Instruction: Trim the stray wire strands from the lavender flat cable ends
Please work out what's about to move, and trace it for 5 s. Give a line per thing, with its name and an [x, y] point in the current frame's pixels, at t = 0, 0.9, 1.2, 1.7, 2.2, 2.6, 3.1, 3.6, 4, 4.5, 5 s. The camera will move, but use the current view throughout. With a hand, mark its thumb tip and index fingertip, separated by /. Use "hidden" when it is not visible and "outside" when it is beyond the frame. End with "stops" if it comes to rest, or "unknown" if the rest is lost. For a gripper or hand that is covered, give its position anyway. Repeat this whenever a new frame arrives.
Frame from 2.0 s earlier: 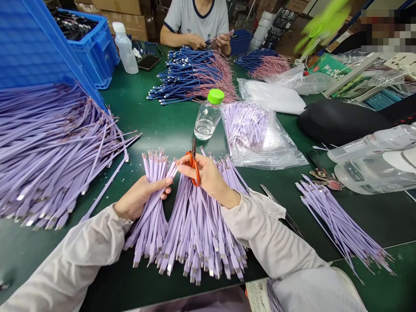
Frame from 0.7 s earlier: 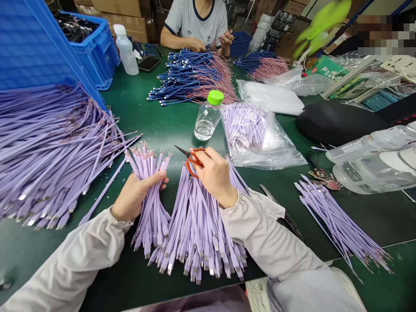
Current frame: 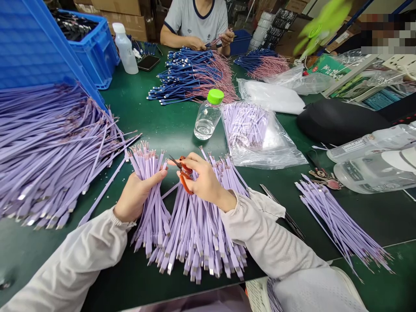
orange-handled scissors: [183, 169] [181, 170] [182, 169] [183, 168] [193, 163] [190, 162] [187, 166] [185, 169] [189, 164] [192, 162] [182, 167]
left hand: [170, 170]/[165, 165] [167, 170]/[163, 170] [167, 170]/[162, 170] [169, 169]/[164, 168] [167, 167]/[169, 167] [171, 170]/[171, 167] [171, 169]/[168, 173] [169, 169]/[167, 175] [172, 171]/[170, 167] [176, 174]/[167, 173] [168, 168]/[163, 168]
right hand: [178, 171]/[168, 162] [193, 168]/[183, 163] [192, 167]/[185, 166] [180, 173]/[170, 164] [186, 166]/[176, 156] [185, 165]/[175, 157] [186, 167]/[174, 155] [185, 169]/[173, 164] [180, 168]/[174, 163] [181, 163]/[184, 165] [190, 169]/[183, 163]

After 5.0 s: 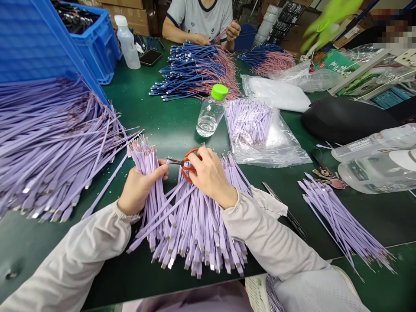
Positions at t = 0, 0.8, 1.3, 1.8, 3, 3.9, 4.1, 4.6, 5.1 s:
orange-handled scissors: [184, 164] [194, 160] [190, 161] [188, 163] [186, 162] [183, 163] [184, 163] [185, 164] [183, 173]
right hand: [192, 166]/[185, 159] [187, 160]/[181, 150] [184, 163]/[175, 155] [183, 163]/[175, 156] [195, 161]/[187, 156] [195, 161]/[186, 155] [196, 161]/[187, 156] [193, 161]/[188, 161] [168, 179]/[178, 192]

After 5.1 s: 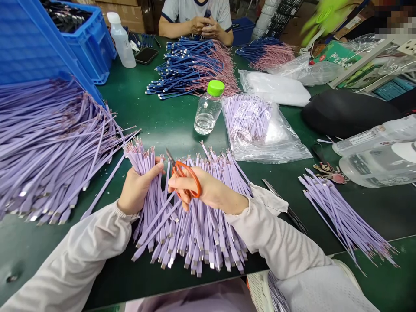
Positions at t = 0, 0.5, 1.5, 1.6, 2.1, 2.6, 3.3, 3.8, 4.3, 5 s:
orange-handled scissors: [179, 172] [176, 175] [177, 175] [177, 174] [176, 177] [186, 157] [184, 159] [185, 157] [181, 161] [171, 177]
right hand: [164, 179]/[175, 191] [163, 185]/[170, 195] [166, 186]/[167, 194] [165, 187]/[166, 195] [166, 188]/[164, 196] [184, 163]/[175, 151] [196, 160]/[186, 153] [194, 159]/[187, 153] [190, 162]/[178, 150] [158, 184]/[162, 200]

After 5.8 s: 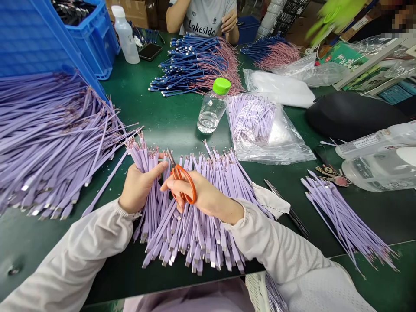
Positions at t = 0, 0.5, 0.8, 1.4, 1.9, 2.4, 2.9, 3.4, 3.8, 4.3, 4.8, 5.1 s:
orange-handled scissors: [178, 173] [178, 174] [181, 165] [185, 156] [190, 157] [195, 154] [189, 160] [193, 157] [191, 162] [186, 171] stops
bundle of lavender flat cables: [151, 191] [152, 190] [150, 190] [150, 190] [151, 190] [151, 190] [151, 191] [154, 195] [152, 199] [159, 196] [157, 192] [153, 195]
left hand: [169, 162]/[164, 157] [163, 156]/[165, 156] [167, 157]/[163, 163] [169, 158]/[163, 164] [169, 158]/[166, 163] [167, 159]/[166, 165] [169, 161]/[166, 159] [176, 172]/[176, 167] [174, 182]/[171, 172] [174, 174]/[169, 169] [171, 168]/[160, 176] [168, 168]/[156, 175]
right hand: [163, 185]/[163, 191] [164, 184]/[162, 191] [184, 168]/[179, 166] [196, 153]/[189, 149] [188, 159]/[179, 150] [188, 160]/[180, 152] [185, 161]/[178, 155] [185, 159]/[185, 161] [187, 162]/[180, 159] [183, 169]/[171, 155] [183, 173]/[169, 160] [184, 173]/[170, 162]

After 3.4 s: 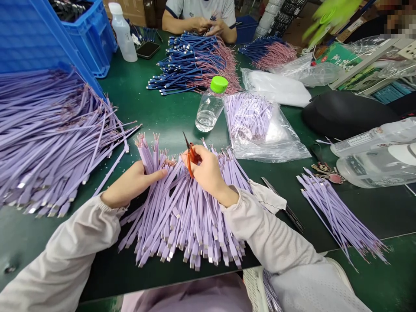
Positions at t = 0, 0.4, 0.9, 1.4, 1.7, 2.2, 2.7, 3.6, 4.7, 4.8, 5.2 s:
orange-handled scissors: [191, 154] [189, 159] [184, 168] [185, 171] [186, 171] [191, 167] [194, 165] [187, 163] [186, 168] [186, 168] [185, 163]
left hand: [174, 169]/[174, 165] [172, 179]/[169, 169] [172, 171]/[167, 167] [169, 165]/[158, 174] [167, 165]/[155, 172] [167, 169]/[159, 172] [167, 170]/[160, 174] [168, 178]/[160, 176] [173, 172]/[170, 168] [172, 171]/[169, 168] [166, 164]/[167, 161]
right hand: [183, 156]/[184, 159] [185, 160]/[179, 157] [182, 166]/[169, 152] [181, 170]/[167, 158] [182, 170]/[168, 159] [180, 167]/[172, 157] [184, 162]/[177, 160] [177, 163]/[178, 161] [181, 166]/[170, 159] [181, 166]/[170, 160] [194, 165]/[184, 159]

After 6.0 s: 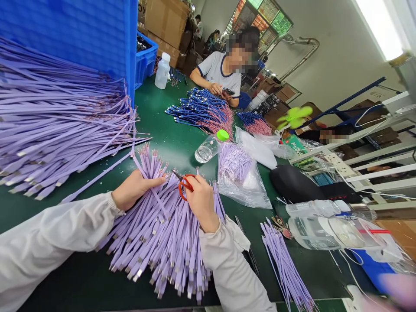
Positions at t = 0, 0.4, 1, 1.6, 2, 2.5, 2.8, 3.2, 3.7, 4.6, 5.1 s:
left hand: [172, 178]/[168, 175] [173, 184]/[164, 183] [172, 185]/[167, 183] [172, 184]/[168, 180] [173, 184]/[168, 182] [174, 182]/[163, 186] [174, 182]/[161, 186] [175, 181]/[162, 187] [175, 183]/[164, 189] [173, 182]/[165, 180] [173, 181]/[165, 181]
right hand: [188, 184]/[181, 181] [184, 181]/[178, 175] [180, 187]/[174, 188] [181, 186]/[173, 176] [181, 185]/[174, 173] [182, 183]/[174, 172] [183, 183]/[175, 174] [182, 183]/[174, 176] [180, 180]/[174, 175] [189, 186]/[181, 178] [188, 183]/[182, 179]

